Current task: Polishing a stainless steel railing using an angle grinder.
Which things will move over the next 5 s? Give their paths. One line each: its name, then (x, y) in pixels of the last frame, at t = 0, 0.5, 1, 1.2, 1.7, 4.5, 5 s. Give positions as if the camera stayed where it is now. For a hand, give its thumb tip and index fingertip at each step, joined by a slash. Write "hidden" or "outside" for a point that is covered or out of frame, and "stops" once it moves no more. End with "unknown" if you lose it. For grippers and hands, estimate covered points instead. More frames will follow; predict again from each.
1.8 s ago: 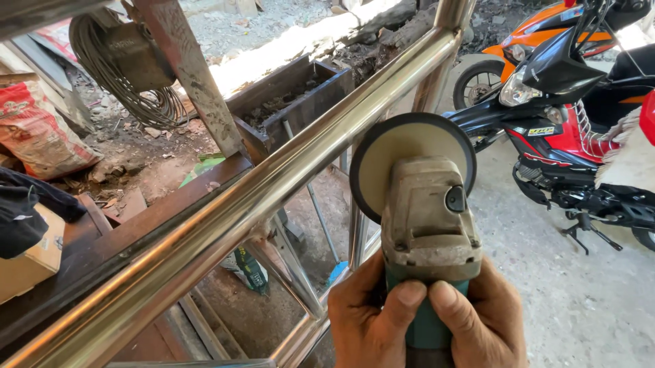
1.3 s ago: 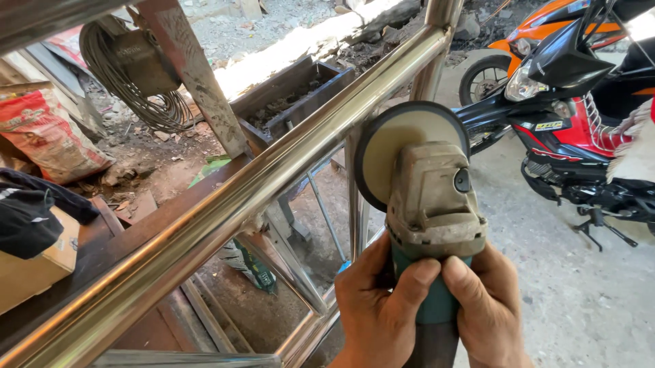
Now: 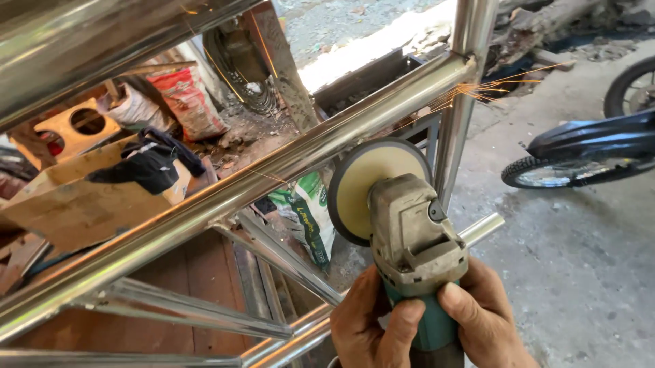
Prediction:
teal angle grinder with polishing disc: (414, 250) (427, 233) (438, 223) (436, 220) (447, 213) (474, 250) (461, 211)
left hand: (418, 306)/(405, 261) (447, 282)/(423, 246) (470, 265)/(444, 237) (477, 260)/(438, 237) (503, 247)/(462, 235) unknown
right hand: (452, 295)/(436, 251) (463, 266)/(432, 239) (470, 244)/(429, 225) (473, 237)/(431, 229) (487, 225)/(440, 220) (539, 255)/(451, 244) (495, 223)/(442, 224)

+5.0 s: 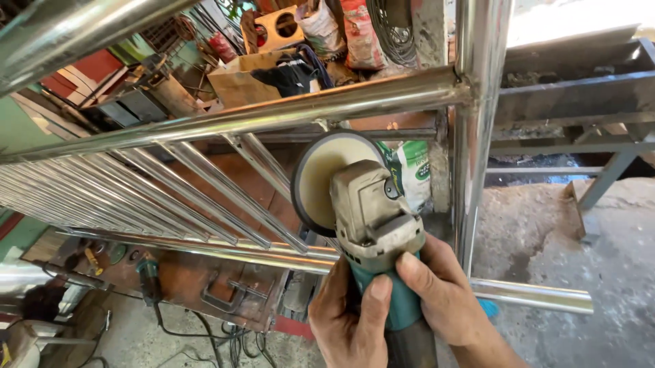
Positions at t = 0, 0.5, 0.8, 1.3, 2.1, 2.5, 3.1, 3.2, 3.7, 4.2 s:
teal angle grinder with polishing disc: (376, 233) (381, 228) (371, 230) (365, 233) (372, 234) (373, 230) (367, 229) (363, 225) (360, 219) (358, 225)
left hand: (384, 285)/(372, 245) (395, 284)/(380, 247) (384, 285)/(366, 243) (375, 289)/(359, 247) (381, 292)/(358, 244) (384, 286)/(362, 241) (360, 281)/(353, 232) (349, 279)/(349, 230) (326, 269)/(335, 224) (313, 269)/(335, 230)
right hand: (400, 264)/(374, 237) (413, 258)/(386, 234) (398, 261)/(369, 237) (400, 265)/(388, 232) (414, 264)/(402, 240) (414, 260)/(398, 238) (405, 270)/(402, 239) (401, 269)/(398, 237) (391, 265)/(394, 232) (380, 269)/(396, 238)

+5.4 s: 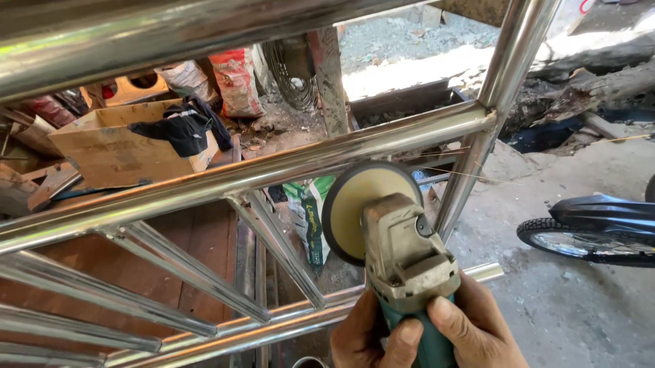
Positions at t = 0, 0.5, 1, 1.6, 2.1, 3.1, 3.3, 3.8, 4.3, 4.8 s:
teal angle grinder with polishing disc: (407, 266) (406, 271) (407, 261) (415, 257) (413, 262) (414, 273) (407, 280) (412, 270) (419, 267) (420, 263)
left hand: (414, 329)/(404, 275) (431, 336)/(412, 282) (449, 323)/(418, 280) (475, 309)/(439, 274) (467, 316)/(433, 277) (391, 332)/(400, 284) (378, 337)/(391, 293) (400, 339)/(397, 289) (436, 333)/(419, 281) (444, 331)/(423, 279)
right hand: (441, 309)/(435, 269) (442, 305)/(421, 271) (447, 283)/(420, 262) (450, 274)/(422, 259) (449, 284)/(420, 263) (456, 317)/(449, 282) (454, 321)/(449, 287) (460, 314)/(444, 282) (463, 303)/(442, 275) (459, 297)/(435, 271)

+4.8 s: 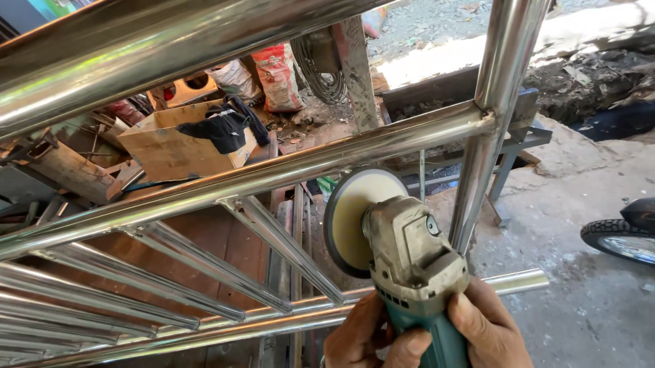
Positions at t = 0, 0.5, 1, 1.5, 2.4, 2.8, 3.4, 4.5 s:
teal angle grinder with polishing disc: (414, 268) (420, 269) (405, 277) (392, 283) (375, 301) (375, 302) (399, 298) (364, 299)
left hand: (420, 343)/(409, 285) (409, 345)/(409, 287) (370, 346)/(383, 295) (347, 345)/(372, 302) (316, 345)/(346, 314) (311, 347)/(346, 319) (349, 347)/(372, 320) (315, 330)/(341, 319)
right hand: (461, 306)/(441, 276) (470, 321)/(455, 283) (451, 330)/(447, 295) (430, 337)/(434, 302) (395, 364)/(423, 340) (389, 367)/(421, 343) (422, 356)/(436, 324) (370, 346)/(383, 316)

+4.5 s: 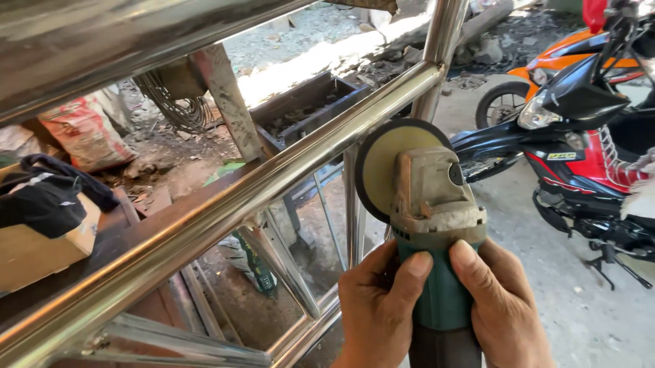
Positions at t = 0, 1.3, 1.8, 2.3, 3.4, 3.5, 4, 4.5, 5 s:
teal angle grinder with polishing disc: (435, 217) (426, 233) (426, 237) (417, 243) (405, 249) (408, 248) (418, 247) (431, 243) (414, 248)
left hand: (422, 263)/(425, 247) (391, 281)/(405, 259) (388, 284)/(402, 264) (379, 287)/(398, 264) (367, 291)/(390, 272) (368, 290)/(390, 271) (389, 288)/(401, 261) (408, 284)/(412, 256) (387, 284)/(404, 253)
right hand: (464, 249)/(441, 232) (453, 281)/(443, 252) (456, 289)/(453, 256) (425, 291)/(418, 253) (414, 297)/(410, 259) (419, 297)/(415, 259) (438, 292)/(425, 257) (452, 287)/(438, 255) (420, 292)/(418, 254)

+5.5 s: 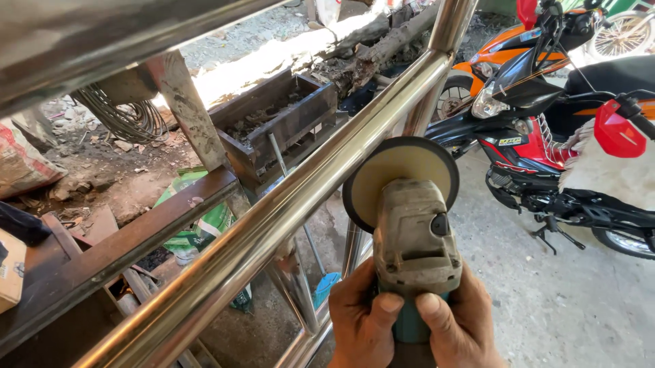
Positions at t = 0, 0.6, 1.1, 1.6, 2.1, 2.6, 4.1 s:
teal angle grinder with polishing disc: (414, 256) (450, 224) (450, 192) (429, 187) (428, 187) (428, 186) (429, 203)
left hand: (399, 300)/(403, 257) (472, 266)/(446, 229) (494, 221)/(444, 200) (501, 192)/(452, 186) (509, 193)/(471, 180) (517, 190)/(479, 178) (483, 234)/(438, 202)
right hand: (425, 300)/(414, 255) (476, 269)/(445, 237) (482, 219)/(433, 187) (455, 208)/(413, 196) (453, 204)/(408, 201) (449, 202)/(409, 197) (468, 221)/(432, 200)

